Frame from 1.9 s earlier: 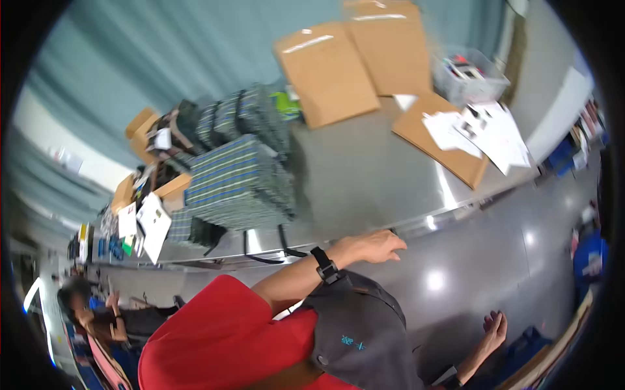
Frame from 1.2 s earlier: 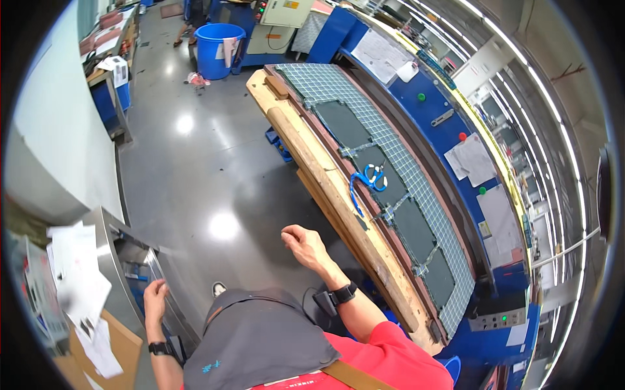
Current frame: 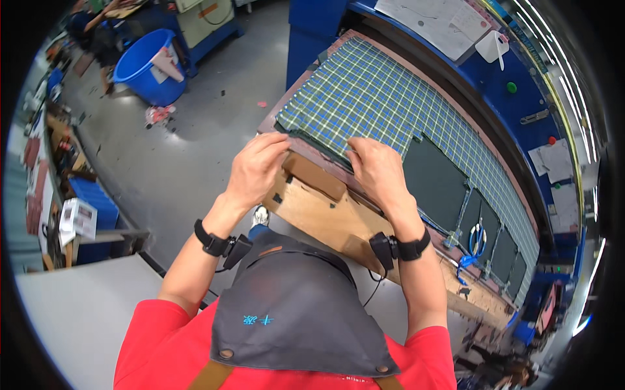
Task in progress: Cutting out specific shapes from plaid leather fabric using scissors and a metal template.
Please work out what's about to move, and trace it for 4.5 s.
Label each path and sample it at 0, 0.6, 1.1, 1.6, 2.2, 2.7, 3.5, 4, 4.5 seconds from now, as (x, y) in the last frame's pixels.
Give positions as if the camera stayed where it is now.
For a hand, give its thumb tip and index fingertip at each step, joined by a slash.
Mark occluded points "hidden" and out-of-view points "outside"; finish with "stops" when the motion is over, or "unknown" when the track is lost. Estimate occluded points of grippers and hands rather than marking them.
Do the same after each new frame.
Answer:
left hand: (282, 154)/(287, 144) (359, 157)/(368, 159) (365, 169)/(372, 163) (363, 174)/(375, 166) (360, 173)/(373, 166) (362, 171)/(374, 167) (370, 164)/(375, 160) (372, 155)/(368, 151) (371, 151)/(364, 150)
right hand: (352, 152)/(355, 144) (396, 183)/(399, 180) (403, 218)/(406, 215) (334, 328)/(334, 329) (322, 345)/(321, 344) (314, 360)/(311, 359) (404, 232)/(403, 232) (409, 195)/(408, 195) (400, 190)/(398, 191)

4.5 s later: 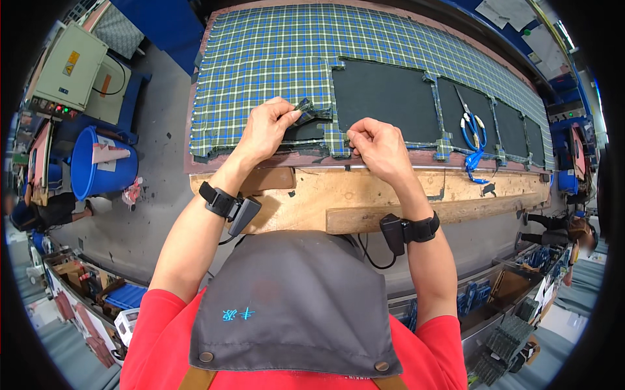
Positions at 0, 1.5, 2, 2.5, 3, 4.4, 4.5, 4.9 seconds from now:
blue-handled scissors: (471, 123) (468, 111) (444, 116) (350, 145) (342, 130) (339, 90) (339, 84) (339, 79)
left hand: (298, 114)/(291, 117) (312, 118)/(316, 105) (311, 113)/(312, 104) (313, 112)/(312, 102) (315, 114)/(313, 103) (292, 98)/(291, 98) stops
right hand: (353, 133)/(352, 134) (463, 120)/(471, 115) (435, 118)/(433, 123) (359, 124)/(338, 166) (351, 103)/(334, 147) (336, 68)/(327, 117) (339, 60)/(328, 109) (337, 57)/(335, 101)

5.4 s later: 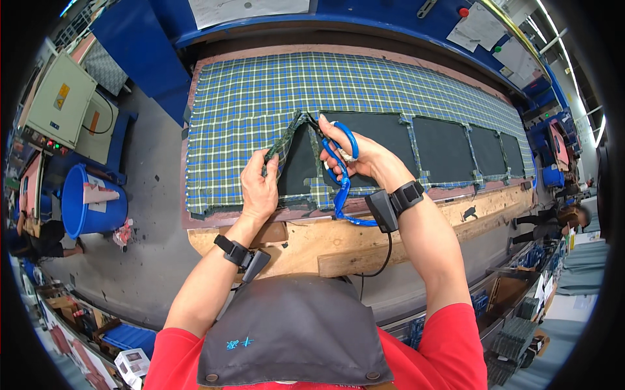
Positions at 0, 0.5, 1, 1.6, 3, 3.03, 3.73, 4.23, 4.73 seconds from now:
blue-handled scissors: (326, 136) (334, 120) (328, 111) (333, 111) (328, 123) (328, 123) (322, 125) (240, 166) (225, 166)
green plaid fabric panel: (244, 151) (251, 152) (252, 152) (242, 154) (266, 159) (266, 159) (261, 170) (261, 179) (253, 180)
left hand: (276, 157)/(275, 155) (289, 169)/(290, 160) (288, 179)/(295, 164) (273, 163)/(271, 158) (237, 182)/(244, 178) (235, 182)/(242, 178) (219, 188)/(230, 180) (226, 191)/(240, 187) (225, 192)/(241, 189)
right hand: (323, 115)/(327, 154) (319, 115)/(342, 142) (316, 108)/(338, 126) (310, 112)/(322, 131) (310, 141)/(319, 134) (310, 142)/(319, 135) (304, 137)/(330, 126) (248, 179)/(252, 145) (230, 164)/(230, 145)

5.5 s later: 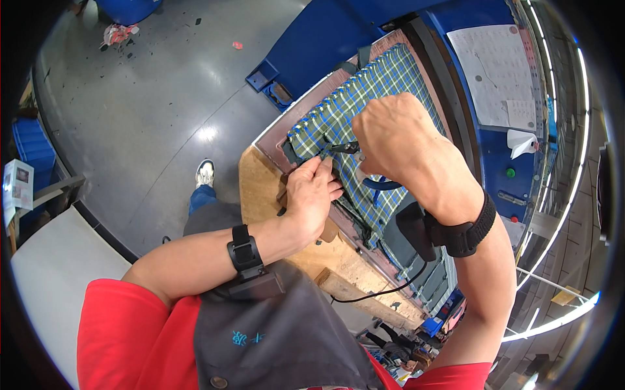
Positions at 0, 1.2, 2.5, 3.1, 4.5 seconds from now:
blue-handled scissors: (360, 151) (372, 154) (367, 150) (358, 146) (398, 154)
green plaid fabric panel: (361, 192) (362, 189) (362, 186) (363, 187) (369, 180)
left hand: (332, 157)/(324, 158) (332, 160)/(336, 167) (329, 157)/(329, 158) (329, 157)/(329, 156) (343, 165)/(330, 177)
right hand: (373, 155)/(381, 142) (387, 164)/(400, 148) (361, 175)/(400, 144) (363, 162)/(394, 134) (392, 184)/(426, 155)

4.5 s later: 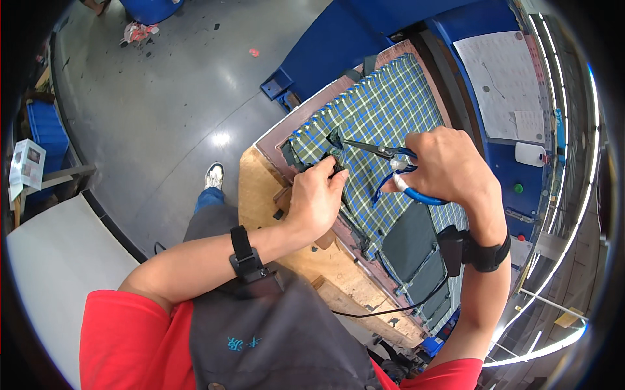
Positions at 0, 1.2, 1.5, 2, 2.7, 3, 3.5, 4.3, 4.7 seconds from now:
blue-handled scissors: (397, 161) (383, 160) (376, 159) (354, 156) (408, 158) (425, 171) (423, 165) (383, 131) (377, 129)
green plaid fabric panel: (369, 187) (363, 190) (361, 191) (359, 196) (374, 181) (371, 183) (365, 178) (368, 185) (366, 185)
left hand: (343, 171)/(330, 183) (334, 170)/(332, 177) (335, 171)/(333, 179) (335, 173)/(334, 167) (350, 169)/(337, 156) (360, 151)/(338, 138) (349, 142)/(338, 123) (350, 148)/(348, 145) (351, 144)/(347, 134)
right hand: (390, 191)/(427, 163) (396, 170)/(414, 156) (391, 167)/(401, 161) (374, 158)/(381, 158) (407, 184)/(441, 165) (420, 196)/(455, 186) (416, 184)/(449, 180) (397, 140)/(403, 137) (384, 134)/(396, 120)

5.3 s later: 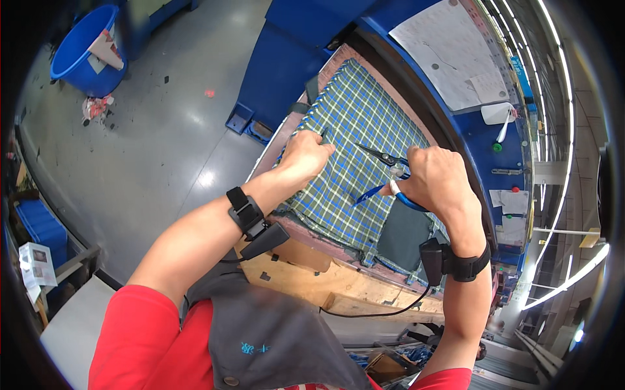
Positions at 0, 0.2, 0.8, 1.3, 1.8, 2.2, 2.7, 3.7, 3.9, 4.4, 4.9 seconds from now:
blue-handled scissors: (396, 168) (397, 160) (409, 148) (441, 239) (430, 250) (408, 234) (410, 213) (444, 254) (421, 242) (416, 245) (419, 252)
green plaid fabric panel: (342, 192) (340, 188) (350, 192) (354, 200) (334, 192) (325, 185) (332, 192) (325, 185) (321, 179) (315, 168) (404, 194)
left hand: (334, 149)/(321, 144) (329, 149)/(322, 138) (342, 169)/(343, 159) (337, 172)/(349, 160) (313, 149)/(316, 145) (301, 146)/(305, 139) (290, 159)/(299, 155) (301, 142)/(299, 141) (302, 140)/(296, 134) (303, 131)/(290, 115) (442, 167)/(440, 157)
right hand: (387, 192)/(423, 174) (386, 184)/(419, 166) (392, 168)/(429, 161) (427, 243)/(441, 253) (416, 251)/(425, 260) (394, 233)/(401, 240) (399, 206)/(394, 227) (430, 252)/(441, 259) (416, 243)/(423, 246) (407, 248)/(412, 249) (409, 267)/(405, 268)

